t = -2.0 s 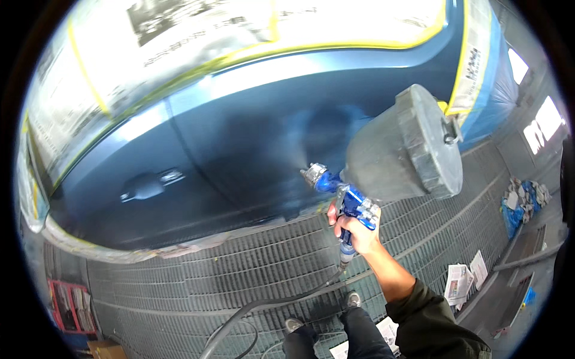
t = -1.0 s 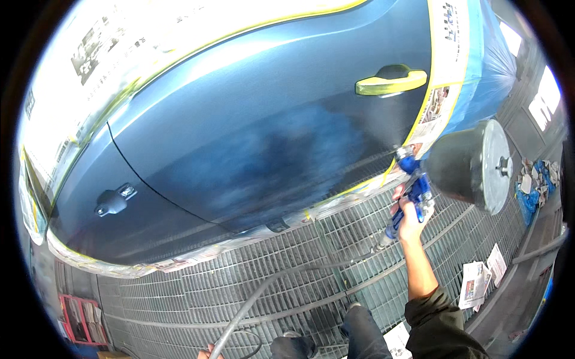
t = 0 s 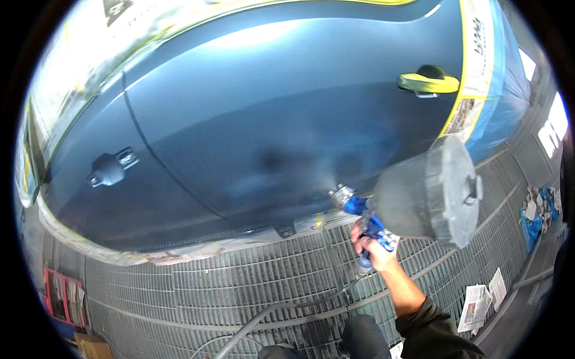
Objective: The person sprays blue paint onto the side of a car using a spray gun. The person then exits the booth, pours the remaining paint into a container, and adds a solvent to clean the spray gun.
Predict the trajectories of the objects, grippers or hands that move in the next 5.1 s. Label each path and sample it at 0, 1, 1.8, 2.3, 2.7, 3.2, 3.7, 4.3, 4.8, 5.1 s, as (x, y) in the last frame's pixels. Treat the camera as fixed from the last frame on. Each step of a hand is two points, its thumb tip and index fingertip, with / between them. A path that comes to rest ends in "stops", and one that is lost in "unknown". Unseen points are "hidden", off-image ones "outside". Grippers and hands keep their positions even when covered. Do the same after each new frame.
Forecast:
blue spray gun with gray cup: (395, 206) (300, 233) (423, 221) (317, 241) (313, 238) (402, 239) (297, 250) (372, 236) (367, 235) (316, 244)
round gray paint cup lid: (458, 191) (347, 227) (468, 218) (364, 235) (347, 220) (437, 242) (327, 241) (405, 230) (396, 231) (341, 241)
gray air hose: (274, 307) (253, 311) (295, 286) (265, 303) (272, 308) (295, 290) (273, 308) (302, 296) (305, 292) (282, 302)
left hand: outside outside (248, 335)/(247, 341) (234, 344)/(233, 343) (239, 341)/(242, 346) (256, 330)/(255, 334) (246, 344)/(247, 351) (266, 333)/(266, 338) (271, 330)/(271, 336) (255, 341)/(255, 347)
right hand: (366, 243)/(358, 232) (301, 261)/(295, 257) (397, 233)/(398, 223) (306, 261)/(301, 257) (304, 264)/(300, 263) (379, 247)/(382, 239) (294, 268)/(290, 265) (354, 250)/(353, 242) (353, 249)/(351, 245) (311, 261)/(309, 257)

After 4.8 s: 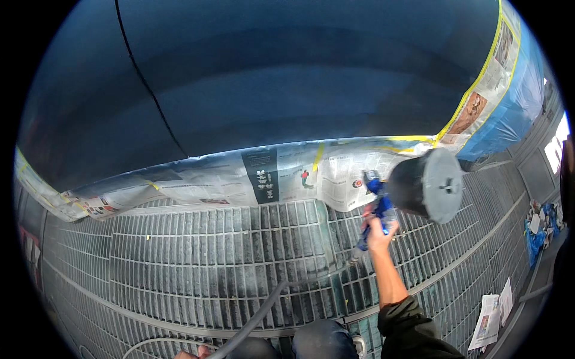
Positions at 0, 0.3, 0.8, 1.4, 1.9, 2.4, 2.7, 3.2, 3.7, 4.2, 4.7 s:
blue spray gun with gray cup: (395, 193) (308, 204) (231, 220) (496, 152) (518, 129) (478, 157) (427, 132) (495, 160) (412, 178) (445, 183) (439, 198)
round gray paint cup lid: (444, 185) (351, 202) (226, 212) (530, 151) (552, 130) (519, 154) (469, 110) (536, 153) (469, 156) (492, 166) (479, 178)
gray air hose: (281, 286) (234, 300) (211, 314) (375, 269) (448, 214) (398, 253) (377, 280) (390, 240) (347, 291) (346, 275) (326, 296)
left hand: (202, 355)/outside outside (136, 338)/(137, 347) (194, 351)/(195, 355) outside outside outside outside outside outside outside
right hand: (371, 218)/(368, 210) (296, 234)/(293, 227) (250, 268)/(240, 245) (472, 186)/(467, 167) (500, 146)/(496, 130) (457, 182)/(453, 162) (420, 185)/(410, 165) (471, 176)/(470, 160) (393, 216)/(387, 194) (418, 206)/(416, 192) (412, 224)/(412, 206)

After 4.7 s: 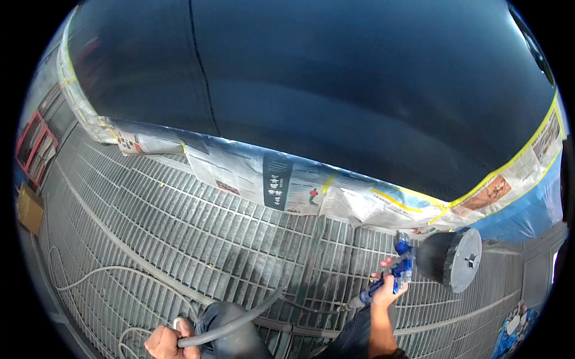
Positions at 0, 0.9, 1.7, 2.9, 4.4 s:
blue spray gun with gray cup: (420, 262) (433, 243) (504, 253) hidden hidden
round gray paint cup lid: (465, 260) (495, 253) hidden hidden hidden
gray air hose: (277, 294) (204, 250) (145, 263) outside hidden
left hand: (184, 323)/(181, 344) (124, 277)/(122, 288) (87, 294)/(89, 299) outside unknown
right hand: (385, 273)/(393, 258) (385, 255)/(396, 239) (454, 290)/(474, 245) unknown

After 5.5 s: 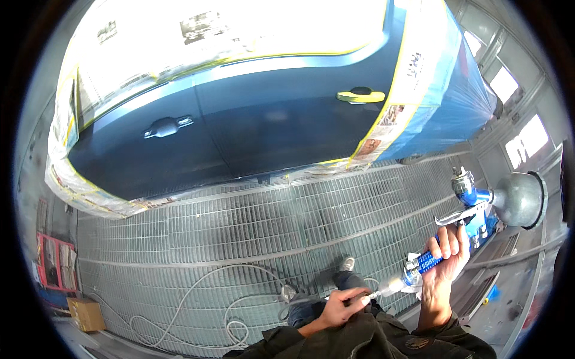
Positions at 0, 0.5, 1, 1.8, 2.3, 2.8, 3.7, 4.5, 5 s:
blue spray gun with gray cup: (481, 214) (490, 225) (504, 218) (510, 194) (513, 163) (505, 123) (459, 73) (431, 49) (422, 48)
round gray paint cup lid: (537, 200) (518, 211) (520, 206) (515, 196) (516, 163) (510, 125) (460, 74) (434, 51) (425, 49)
gray air hose: (270, 274) (226, 264) (226, 264) hidden hidden hidden hidden hidden hidden
gray metal booth door: hidden hidden hidden hidden (444, 53) (444, 53) (444, 53) (444, 53) (407, 25)
left hand: (365, 300)/(367, 290) (336, 270)/(331, 265) (367, 283)/(359, 279) (478, 166)/(476, 166) (497, 155)/(496, 155) (502, 129)/(500, 124) (459, 73)/(457, 72) (430, 48)/(428, 48) (420, 47)/(419, 47)
right hand: (466, 225)/(459, 245) (478, 232)/(478, 241) (493, 222)/(493, 225) (505, 191)/(505, 194) (510, 162)/(511, 163) (502, 122)/(501, 122) (461, 77)/(460, 77) (427, 41)/(425, 42) (416, 37)/(417, 39)

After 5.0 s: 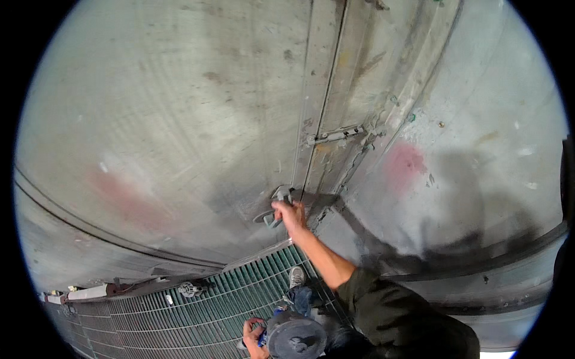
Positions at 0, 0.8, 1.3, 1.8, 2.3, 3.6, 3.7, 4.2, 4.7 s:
blue spray gun with gray cup: (283, 334) (300, 275) (300, 270) (300, 268) (340, 276) (283, 163) (265, 150) (185, 141) (127, 150)
round gray paint cup lid: (297, 341) (313, 304) (310, 299) (310, 290) (372, 301) (300, 161) (278, 144) (188, 137) (116, 144)
gray metal booth door: (193, 144) (225, 124) (222, 118) (221, 117) (221, 95) (129, 244) (133, 241) (159, 193) hidden
metal sliding door bolt: (337, 136) (337, 136) (358, 152) (361, 167) (361, 167) hidden hidden hidden hidden
left hand: (269, 329)/(268, 325) (285, 258)/(283, 249) (285, 259)/(283, 250) (287, 258)/(283, 249) (287, 260)/(282, 248) (181, 204)/(180, 201) (184, 202)/(180, 199) (168, 168)/(165, 171) (111, 138)/(106, 135)
right hand: (274, 204)/(278, 214) (278, 215)/(278, 223) (345, 159)/(352, 159) (308, 277)/(311, 276) (312, 276)/(312, 274) (276, 173)/(272, 173) (259, 157)/(255, 157) (185, 141)/(182, 146) (126, 154)/(122, 156)

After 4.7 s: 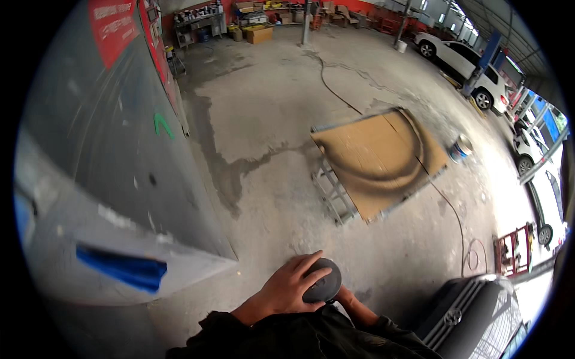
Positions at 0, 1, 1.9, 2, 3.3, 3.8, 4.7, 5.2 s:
blue spray gun with gray cup: (322, 285) (248, 67) (224, 27) (223, 26) (218, 13) stops
round gray paint cup lid: (321, 280) (242, 53) (220, 20) (219, 19) (203, 22) (207, 20) (206, 15) (206, 15)
left hand: (322, 301)/(331, 269) (241, 40)/(248, 33) (222, 14)/(221, 12) (222, 13)/(220, 10) (202, 22)/(203, 22) (204, 20)/(204, 21) (214, 13)/(213, 12) (213, 12)/(212, 12)
right hand: (310, 291)/(305, 273) (252, 67)/(250, 66) (227, 29)/(227, 26) (226, 27)/(226, 24) (216, 14)/(217, 15) (217, 12)/(219, 12) stops

